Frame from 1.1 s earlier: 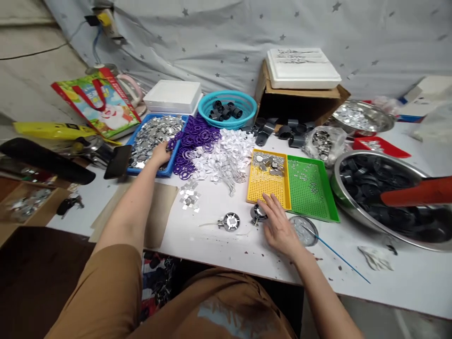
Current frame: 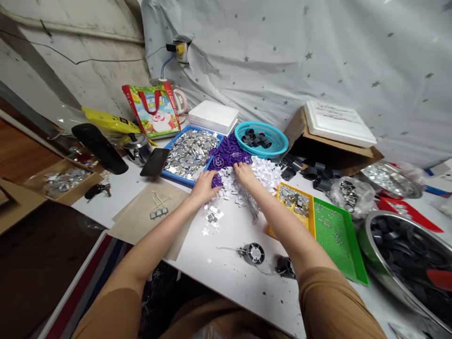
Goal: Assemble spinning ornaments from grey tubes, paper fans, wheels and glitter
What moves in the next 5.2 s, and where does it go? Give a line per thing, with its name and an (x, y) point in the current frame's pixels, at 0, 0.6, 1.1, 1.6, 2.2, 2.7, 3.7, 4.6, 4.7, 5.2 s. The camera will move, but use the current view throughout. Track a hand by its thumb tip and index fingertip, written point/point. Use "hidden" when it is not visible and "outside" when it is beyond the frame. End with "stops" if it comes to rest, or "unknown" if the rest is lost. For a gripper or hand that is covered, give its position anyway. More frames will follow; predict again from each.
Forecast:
purple plastic wheel: (216, 182) (203, 249) (203, 249) hidden hidden hidden hidden (200, 259) (206, 264) (235, 281)
purple plastic wheel: (239, 162) (234, 225) (236, 225) (239, 225) (233, 227) (231, 226) (231, 226) (235, 228) stops
left hand: (217, 189)/(218, 177) (217, 216)/(219, 212) (226, 221)/(227, 219) (229, 230)/(228, 227) (221, 229)/(233, 228) (222, 232)/(232, 228) (216, 235)/(230, 228) (201, 233)/(207, 228) (210, 233)/(215, 229) (215, 233)/(217, 229)
right hand: (239, 169)/(235, 168) (236, 223)/(235, 215) (238, 231)/(235, 221) (240, 233)/(236, 220) (233, 233)/(227, 220) (233, 235)/(226, 224) (232, 239)/(228, 222) (202, 263)/(202, 255) (215, 271)/(207, 264) (230, 292)/(234, 268)

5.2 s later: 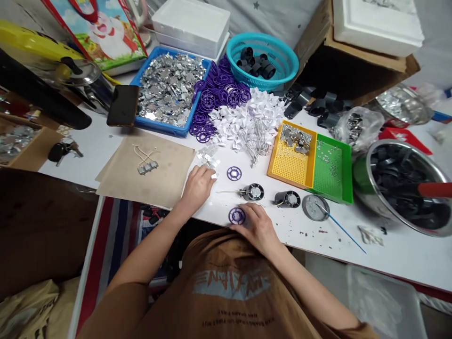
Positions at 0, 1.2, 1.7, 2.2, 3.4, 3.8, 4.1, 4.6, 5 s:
purple plastic wheel: (237, 216) (223, 210) (223, 210) (224, 209) (225, 210) (225, 212) (229, 206) stops
thin metal wire: hidden hidden hidden hidden hidden hidden (260, 161) (253, 157) (268, 155)
left hand: (214, 179)/(215, 176) (210, 216)/(223, 211) (207, 217)/(225, 209) (208, 217)/(224, 210) (214, 220)/(225, 210) (214, 220)/(225, 209) (219, 211)/(230, 201) (246, 169)/(257, 158) (252, 155)/(252, 154)
right hand: (233, 224)/(236, 206) (223, 217)/(220, 201) (223, 217)/(224, 203) (222, 216)/(223, 204) (222, 215)/(224, 200) (227, 219)/(226, 203) (263, 165)/(262, 165) (263, 161)/(256, 160) (275, 155)/(274, 159)

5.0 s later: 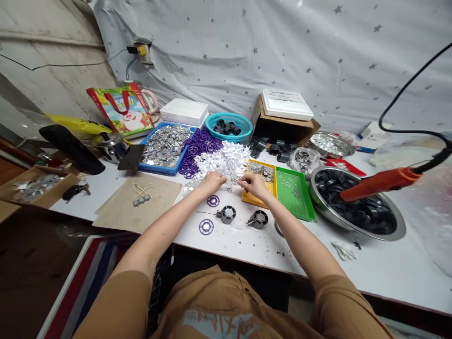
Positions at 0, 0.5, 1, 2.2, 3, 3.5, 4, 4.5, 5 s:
purple plastic wheel: (206, 227) (206, 227) (207, 227) (215, 233) (215, 236) (217, 239) (218, 240) stops
thin metal wire: (234, 183) (243, 185) (235, 237) (228, 237) (227, 242) (228, 241) (229, 242) (229, 243) (232, 244)
thin metal wire: (227, 180) (229, 181) (212, 189) stops
left hand: (224, 184)/(225, 184) (230, 182)/(228, 187) (208, 236)/(208, 220) (218, 240)/(215, 225) (217, 244)/(215, 228) (217, 248)/(219, 230) (219, 249)/(220, 232) stops
right hand: (239, 182)/(240, 185) (248, 187)/(243, 187) (241, 241)/(240, 244) (233, 240)/(232, 246) (232, 245)/(230, 248) (234, 241)/(230, 242) (232, 241)/(230, 242) (233, 243)/(233, 245) (232, 254)/(230, 234)

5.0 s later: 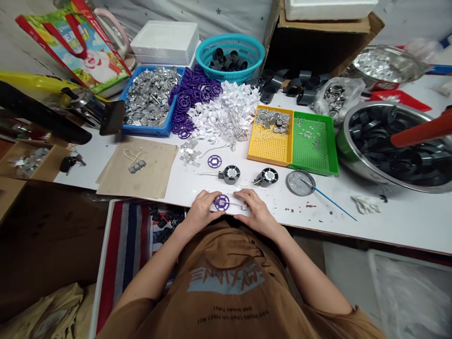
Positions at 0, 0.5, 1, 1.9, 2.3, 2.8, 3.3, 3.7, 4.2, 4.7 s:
grey tube with white paper fan: (268, 177) (268, 177) (268, 177) (268, 177) (269, 189) (266, 197) stops
purple plastic wheel: (222, 202) (223, 204) (245, 207) (295, 209) (330, 218) (298, 209) (300, 213) (290, 211) (289, 209) (299, 208)
thin metal wire: (236, 204) (237, 204) (248, 203) (273, 201) (297, 200) (277, 201) (274, 205) (269, 204) (267, 202) (268, 198)
left hand: (223, 210)/(222, 194) (225, 213)/(224, 195) (246, 218)/(245, 199) (266, 196)/(267, 190) (270, 197)/(278, 180) (253, 198)/(256, 194) (261, 202)/(266, 203) (265, 206)/(264, 209) (264, 201)/(266, 197) (260, 199)/(263, 199)
right hand: (236, 213)/(234, 195) (244, 206)/(237, 203) (246, 210)/(251, 198) (280, 203)/(276, 202) (311, 208)/(307, 206) (287, 203)/(282, 204) (280, 209)/(277, 201) (272, 208)/(268, 200) (274, 203)/(272, 202) (279, 201)/(275, 198)

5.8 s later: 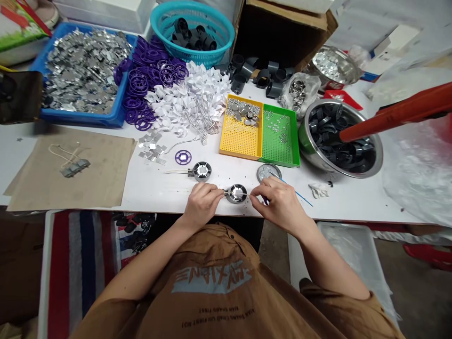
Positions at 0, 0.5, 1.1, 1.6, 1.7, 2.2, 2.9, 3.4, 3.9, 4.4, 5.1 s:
grey tube with white paper fan: (237, 194) (236, 194) (231, 194) (228, 194) (228, 194) (231, 195) (225, 196) (229, 194) (233, 192) stops
left hand: (222, 194)/(225, 193) (221, 197)/(228, 194) (223, 193)/(227, 190) (219, 192)/(224, 188) (219, 192)/(223, 189) (208, 193)/(215, 193) (199, 194)/(212, 190) (194, 196)/(209, 185) (233, 201)/(234, 181) stops
right hand: (252, 194)/(252, 198) (246, 190)/(249, 197) (236, 190)/(239, 193) (231, 191)/(232, 192) (230, 194)/(231, 191) (232, 202)/(228, 188) (218, 205)/(219, 187) (219, 206)/(225, 182) (236, 202)/(236, 181) stops

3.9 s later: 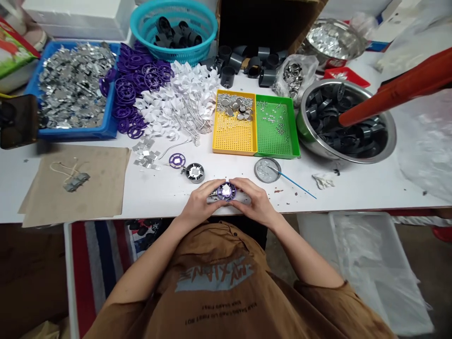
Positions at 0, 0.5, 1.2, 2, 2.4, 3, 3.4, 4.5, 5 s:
left hand: (228, 201)/(227, 180) (226, 201)/(227, 182) (226, 200)/(227, 181) (225, 202)/(227, 184) (226, 201)/(228, 184) (212, 198)/(216, 192) (210, 195)/(211, 197) (225, 195)/(229, 191) (225, 196)/(228, 191)
right hand: (231, 202)/(228, 181) (230, 202)/(230, 182) (230, 201)/(231, 182) (230, 202)/(231, 182) (229, 202)/(229, 182) (228, 196)/(225, 186) (222, 205)/(220, 183) stops

